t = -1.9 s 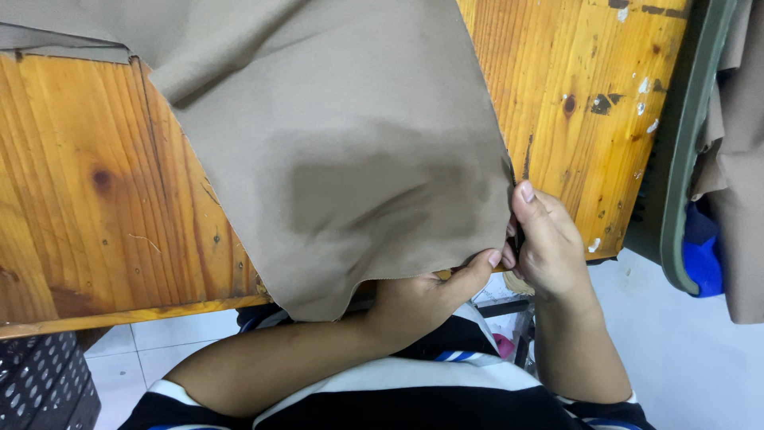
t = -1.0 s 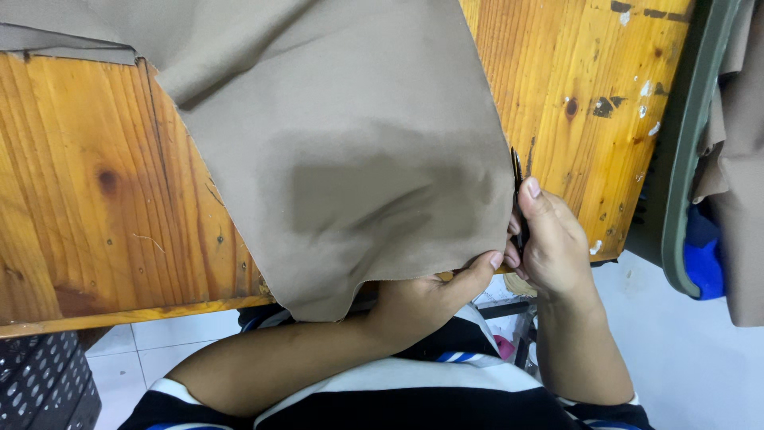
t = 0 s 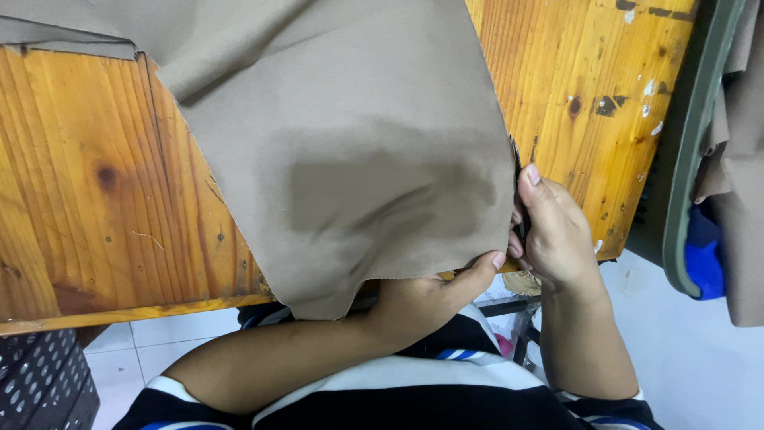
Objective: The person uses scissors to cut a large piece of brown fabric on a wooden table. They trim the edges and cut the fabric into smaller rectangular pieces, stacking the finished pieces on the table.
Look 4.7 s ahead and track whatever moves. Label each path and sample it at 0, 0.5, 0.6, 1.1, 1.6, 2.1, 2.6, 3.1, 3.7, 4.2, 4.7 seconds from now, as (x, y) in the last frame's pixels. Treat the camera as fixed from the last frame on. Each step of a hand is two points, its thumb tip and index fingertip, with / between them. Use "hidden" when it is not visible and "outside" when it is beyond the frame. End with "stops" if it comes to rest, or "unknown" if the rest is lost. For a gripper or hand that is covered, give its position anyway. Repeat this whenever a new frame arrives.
small black thread snips: (519, 191) (519, 189) (520, 189) (514, 188) (515, 181) (512, 173) (515, 166) (513, 165) (515, 163) (516, 160) (512, 166)
left hand: (506, 255)/(496, 221) (497, 257)/(491, 226) (489, 256)/(486, 224) (485, 251)/(493, 225) (490, 259)/(489, 226) (490, 259)/(489, 223) (489, 258)/(490, 222) (482, 259)/(487, 226) (487, 256)/(485, 221) (492, 258)/(483, 230) (480, 264)/(484, 233)
right hand: (531, 167)/(516, 223) (528, 165)/(516, 222) (533, 165)/(516, 221) (522, 158)/(510, 216) (523, 145)/(508, 204) (517, 137)/(506, 200) (523, 132)/(513, 194) (523, 133)/(502, 197) (523, 130)/(511, 193) (528, 125)/(515, 194) (514, 131)/(512, 195)

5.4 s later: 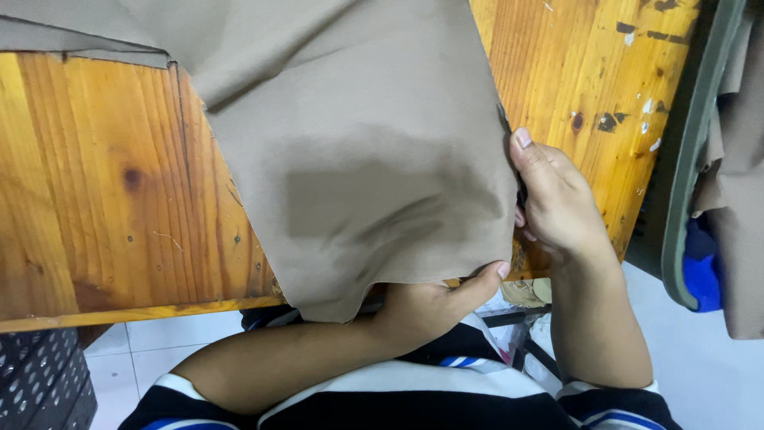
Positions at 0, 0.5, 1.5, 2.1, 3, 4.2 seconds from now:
long brown fabric piece: (339, 109) (339, 108) (337, 108) (340, 108) (341, 106) (361, 105)
small black thread snips: (517, 167) (518, 160) (520, 158) (519, 158) (518, 152) (543, 192)
right hand: (520, 134)/(505, 197) (527, 129)/(512, 194) (529, 127)/(516, 193) (527, 122)/(509, 192) (526, 124)/(508, 187) (567, 165)/(531, 225)

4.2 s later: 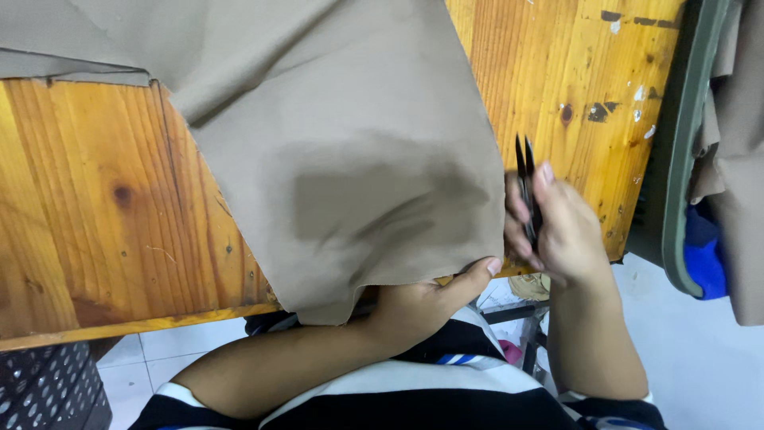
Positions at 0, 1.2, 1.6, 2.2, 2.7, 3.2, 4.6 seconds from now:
long brown fabric piece: (322, 119) (319, 5) (394, 57) (334, 59) (342, 59) (330, 53) (327, 55)
small black thread snips: (528, 189) (600, 188) (670, 218) (645, 94) (715, 110) (748, 99) hidden
left hand: (494, 259)/(481, 224) (397, 164)/(349, 38) (553, 202)/(524, 221) (611, 55)/(619, 37) (636, 54)/(652, 26) (639, 45)/(667, 3) (668, 130)/(648, 133)
right hand: (548, 161)/(518, 222) (562, 177)/(631, 143) (621, 199)/(651, 232) (618, 88)/(629, 89) (678, 85)/(696, 124) (673, 82)/(718, 121) (705, 165)/(682, 158)

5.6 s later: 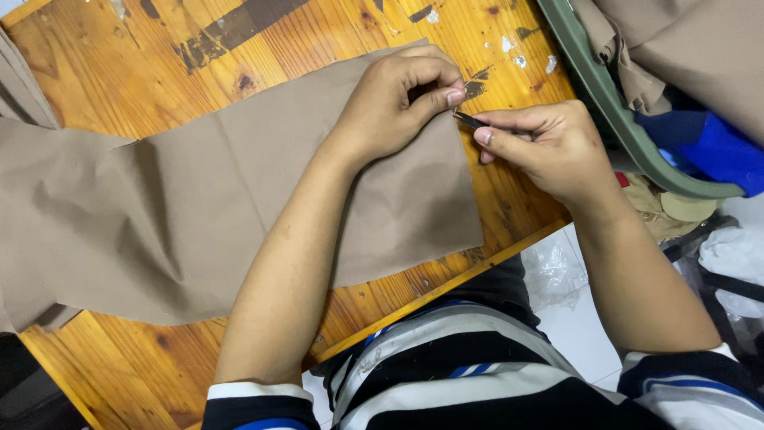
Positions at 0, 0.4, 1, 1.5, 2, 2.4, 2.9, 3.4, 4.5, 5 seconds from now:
long brown fabric piece: (191, 221) (191, 221) (199, 219) (199, 219) (199, 219) (199, 219) (199, 219) (194, 226) (264, 182) (315, 237)
small black thread snips: (474, 123) (474, 124) (497, 162) (516, 193) (543, 190) (507, 190) (645, 159) (483, 207) hidden hidden
left hand: (467, 91)/(455, 101) (468, 92)/(455, 103) outside/(384, 7) (390, 234)/(381, 207) (402, 252)/(387, 189) (402, 252)/(387, 189) (403, 251)/(393, 186) (500, 333)/(463, 221) (30, 263)/(11, 277) outside
right hand: (477, 136)/(472, 119) (477, 136)/(473, 123) (594, 87)/(562, 93) (482, 191)/(488, 175) (513, 178)/(512, 176) (491, 184)/(490, 172) (615, 132)/(609, 141) (454, 224)/(503, 214) (528, 95)/(589, 105) (484, 76)/(504, 63)

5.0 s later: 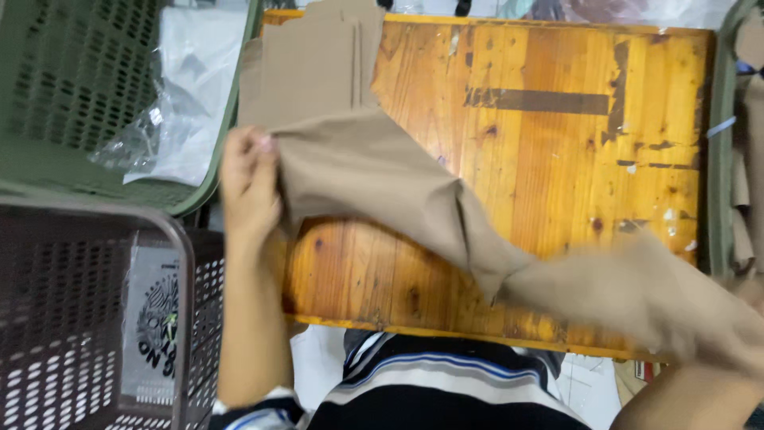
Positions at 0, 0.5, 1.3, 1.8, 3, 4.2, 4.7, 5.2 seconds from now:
long brown fabric piece: (483, 245) (393, 305) (282, 272) (330, 249) (435, 212) (457, 229) (465, 229) (468, 228)
small black thread snips: hidden (689, 318) (471, 129) (502, 193) hidden (637, 158) (688, 155) (649, 157)
left hand: (268, 143)/(267, 145) (234, 247)/(217, 223) (135, 311)/(128, 253) (179, 225)/(154, 179) (404, 245)/(394, 196) (307, 209)/(293, 191) (302, 201)/(281, 178) (293, 196)/(276, 185)
right hand: (646, 220)/(668, 222) (603, 350)/(670, 345) (452, 137)/(455, 123) (477, 214)/(480, 219) unknown

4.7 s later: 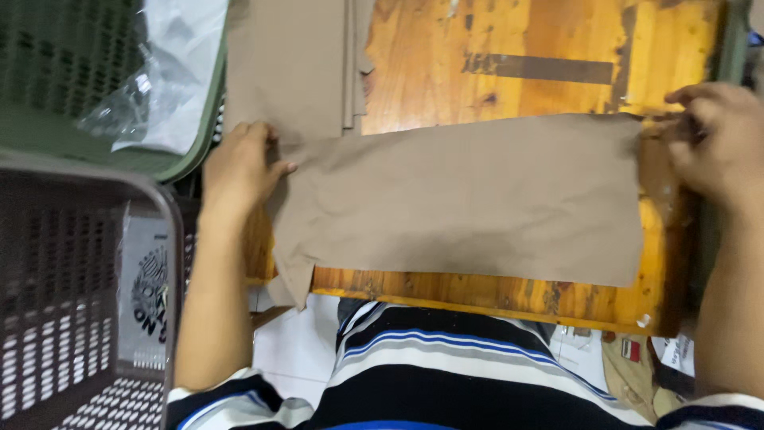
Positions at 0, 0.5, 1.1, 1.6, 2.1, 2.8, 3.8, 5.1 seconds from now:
long brown fabric piece: (460, 201) (464, 200) (470, 185) (454, 186) (467, 173) (434, 178) (436, 189) (430, 190)
small black thread snips: (690, 127) (650, 130) (542, 182) (413, 245) (448, 226) (396, 222) (360, 221) (619, 54)
left hand: (293, 167)/(271, 143) (283, 161)/(265, 149) (315, 110)/(292, 76) (299, 115)/(284, 92) (350, 228)/(347, 187) (292, 247)/(290, 242) (289, 233)/(276, 235) (339, 235)/(339, 239)
right hand: (667, 129)/(667, 120) (631, 127)/(636, 127) (306, 288)/(318, 292) (394, 282)/(407, 283) (430, 230)/(444, 224) (351, 233)/(388, 234) (350, 238)/(370, 236) (600, 61)/(608, 69)

